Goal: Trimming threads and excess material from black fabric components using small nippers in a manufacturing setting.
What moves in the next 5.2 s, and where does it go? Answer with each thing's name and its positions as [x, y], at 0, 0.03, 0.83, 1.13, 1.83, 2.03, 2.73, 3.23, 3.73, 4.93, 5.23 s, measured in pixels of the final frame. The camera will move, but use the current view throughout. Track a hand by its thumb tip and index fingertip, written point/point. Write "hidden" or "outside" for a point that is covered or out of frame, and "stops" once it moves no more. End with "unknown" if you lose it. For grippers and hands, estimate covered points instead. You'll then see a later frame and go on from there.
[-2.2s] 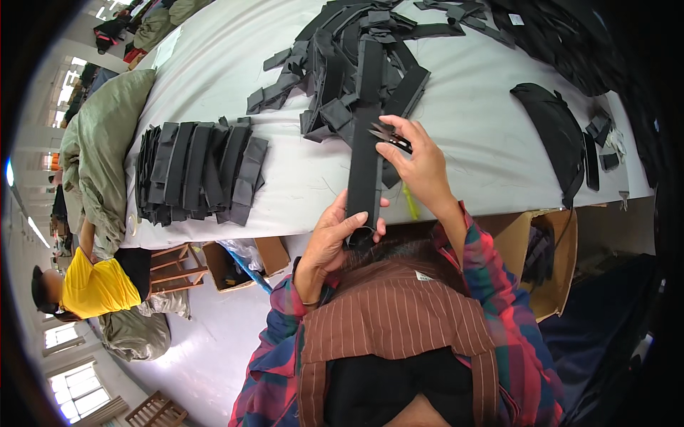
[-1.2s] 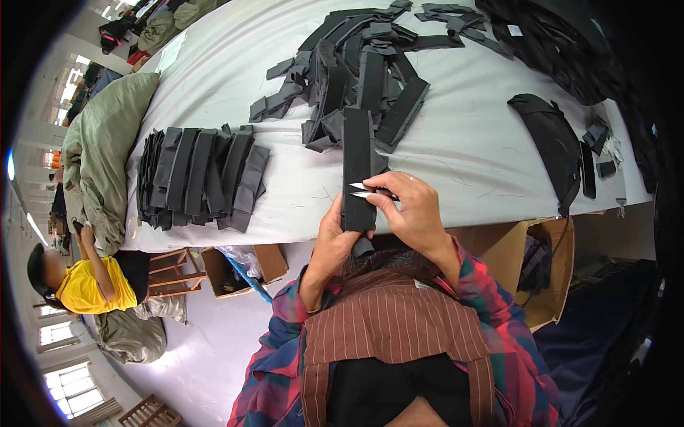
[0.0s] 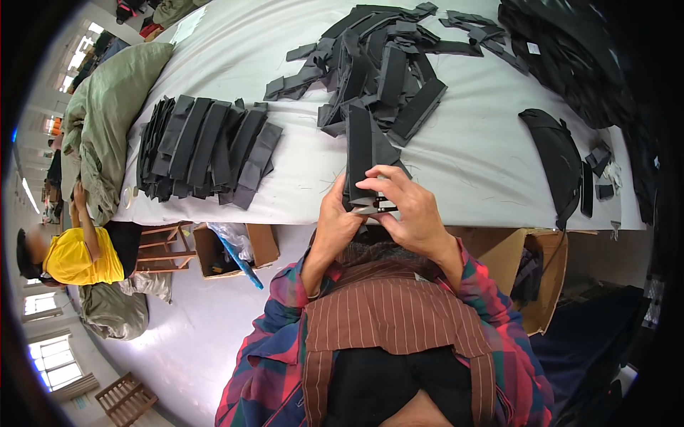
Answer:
small black thread nippers: [381, 205] [381, 205] [407, 159] [386, 188] [390, 198] [386, 188] [386, 183] [382, 184] [385, 183] [386, 189] [375, 191]
black fabric strap piece: [361, 162] [361, 162] [364, 190] [360, 191] [359, 201] [359, 202] [352, 180] [360, 158] [354, 161] [362, 170] [368, 170]
left hand: [366, 205]/[364, 176] [367, 205]/[365, 176] [361, 201]/[365, 192] [354, 192]/[355, 184] [356, 199]/[358, 193] [360, 201]/[358, 196] [355, 196]/[345, 189] [347, 197]/[340, 197] [349, 202]/[345, 201] [349, 203]/[346, 203] [353, 210]/[350, 206]
right hand: [379, 209]/[370, 191] [380, 210]/[370, 191] [392, 157]/[392, 150] [384, 194]/[383, 181] [389, 203]/[390, 196] [384, 192]/[387, 186] [386, 183]/[388, 178] [378, 188]/[379, 176] [382, 187]/[385, 178] [381, 192]/[386, 186] [371, 192]/[377, 187]

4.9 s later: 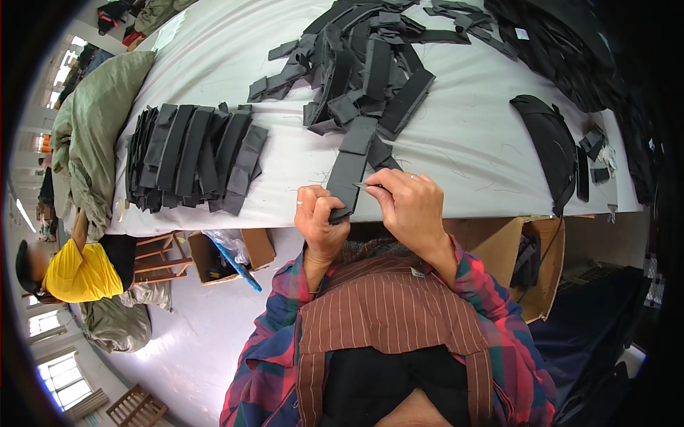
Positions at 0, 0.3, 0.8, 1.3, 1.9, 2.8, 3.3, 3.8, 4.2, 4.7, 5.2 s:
small black thread nippers: [376, 187] [365, 189] [378, 179] [379, 196] [374, 199] [390, 190] [381, 205] [388, 198] [398, 191] [406, 186] [409, 194]
black fabric strap piece: [351, 169] [357, 168] [351, 159] [357, 165] [359, 165] [361, 161] [343, 160] [343, 162] [358, 157] [362, 162] [372, 186]
left hand: [340, 203]/[336, 203] [344, 209]/[340, 206] [344, 192]/[336, 189] [336, 198]/[351, 188] [357, 208]/[365, 185] [365, 195]/[371, 187] [353, 187]/[356, 179] [353, 187]/[356, 182] [347, 190]/[349, 213] [357, 208]/[358, 193] [361, 199]/[357, 206]
right hand: [371, 190]/[375, 183] [361, 191]/[367, 185] [369, 191]/[371, 170] [371, 202]/[364, 189] [370, 197]/[362, 188] [373, 197]/[376, 191] [379, 210]/[382, 198] [380, 207]/[380, 194] [390, 186]/[390, 182] [396, 185]/[399, 179] [387, 216]/[379, 186]

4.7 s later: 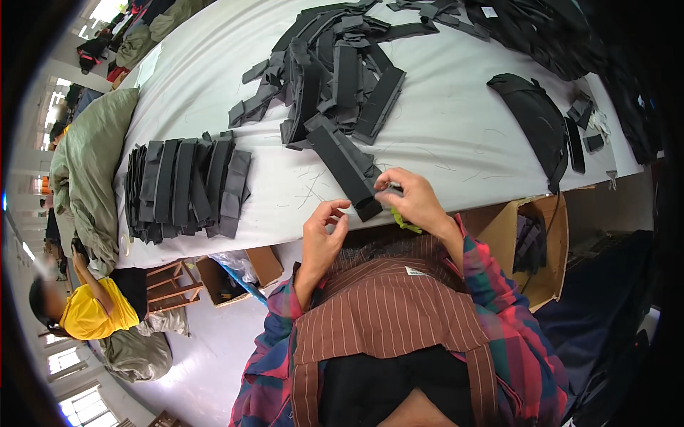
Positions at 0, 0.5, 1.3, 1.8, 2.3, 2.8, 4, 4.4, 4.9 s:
small black thread nippers: [391, 189] [389, 198] [380, 182] [366, 189] [362, 187] [372, 181] [370, 180] [376, 186] [382, 180]
black fabric strap piece: [344, 171] [352, 196] [343, 234] [346, 235] [345, 236] [344, 236] [347, 234] [353, 236] [354, 239]
left hand: [346, 217]/[345, 202] [342, 210]/[339, 217] [322, 198]/[339, 190] [327, 199]/[343, 194] [327, 199]/[341, 189] [323, 201]/[334, 183] [331, 197]/[346, 191] [344, 202]/[357, 198] [345, 205]/[359, 203]
right hand: [381, 189]/[383, 183] [369, 223]/[359, 194] [372, 190]/[366, 170] [367, 193]/[359, 180] [370, 190]/[363, 179] [372, 189]/[365, 173] [370, 186]/[359, 170] [377, 188]/[369, 183] [388, 182]/[385, 181]

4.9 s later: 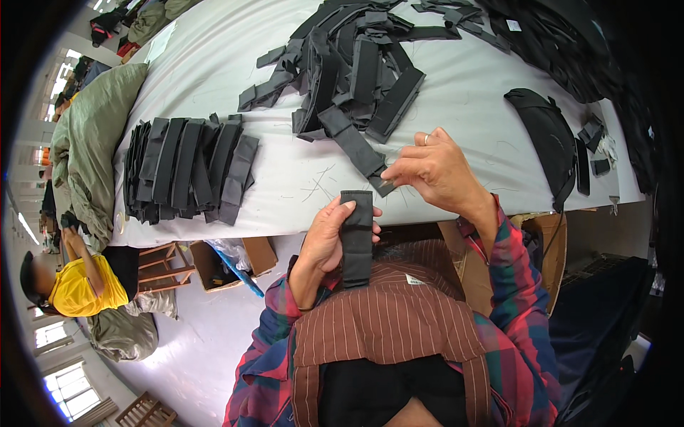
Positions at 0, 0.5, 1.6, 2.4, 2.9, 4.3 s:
small black thread nippers: [392, 179] [389, 181] [380, 184] [374, 210] [392, 180] [367, 186]
black fabric strap piece: [357, 236] [357, 237] [326, 204] [319, 183] [310, 177] [303, 186]
left hand: [351, 201]/[365, 200] [350, 201]/[366, 200] [329, 221]/[334, 184] [305, 171]/[305, 159] [301, 185]/[276, 153] [329, 204]/[279, 162]
right hand: [398, 182]/[395, 181] [394, 185]/[390, 183] [359, 197]/[353, 176] [363, 200]/[366, 198] [374, 194]/[369, 171] [368, 192]/[370, 182]

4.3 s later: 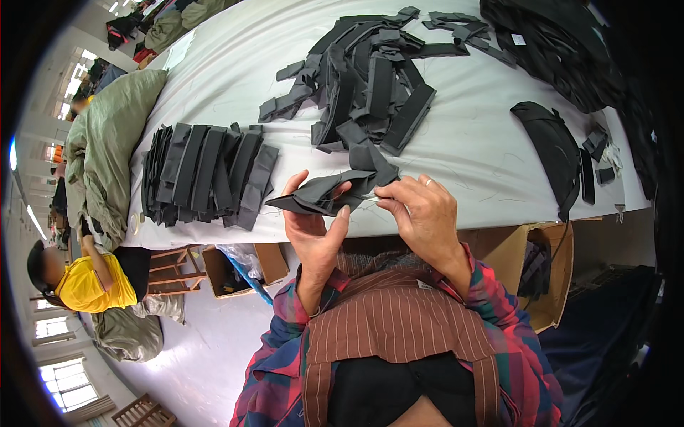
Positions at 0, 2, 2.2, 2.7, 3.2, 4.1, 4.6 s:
small black thread nippers: [383, 195] [366, 200] [367, 198] [368, 198] [368, 198] [378, 192] [393, 177]
black fabric strap piece: [324, 193] [329, 195] [332, 193] [334, 194] [328, 195] [361, 226] [360, 230]
left hand: [347, 211]/[302, 170] [353, 213]/[307, 173] [355, 213]/[311, 173] [355, 215]/[312, 172] [355, 210]/[314, 168] [363, 210]/[351, 186] [366, 220]/[360, 196]
right hand: [384, 202]/[386, 192] [368, 201]/[370, 197] [370, 200]/[371, 196] [372, 201]/[372, 196] [374, 203]/[374, 200] [383, 197]/[379, 184] [397, 178]/[395, 169]

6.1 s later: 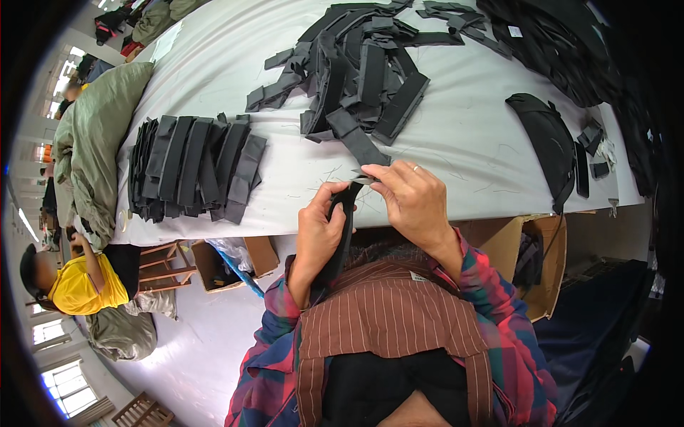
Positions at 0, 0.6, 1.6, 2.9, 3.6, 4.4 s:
small black thread nippers: [374, 179] [358, 208] [360, 212] [377, 211] [395, 169] [393, 144]
black fabric strap piece: [341, 233] [336, 226] [338, 227] [353, 230] [360, 216] [373, 199]
left hand: [343, 204]/[345, 185] [330, 198]/[340, 206] [332, 199]/[338, 208] [349, 229]/[336, 222] [362, 231]/[351, 199] [370, 231]/[371, 216]
right hand: [376, 186]/[371, 171] [372, 209]/[360, 200] [371, 212]/[363, 205] [362, 229]/[359, 226] [379, 172]/[383, 168] [376, 145]/[377, 157]

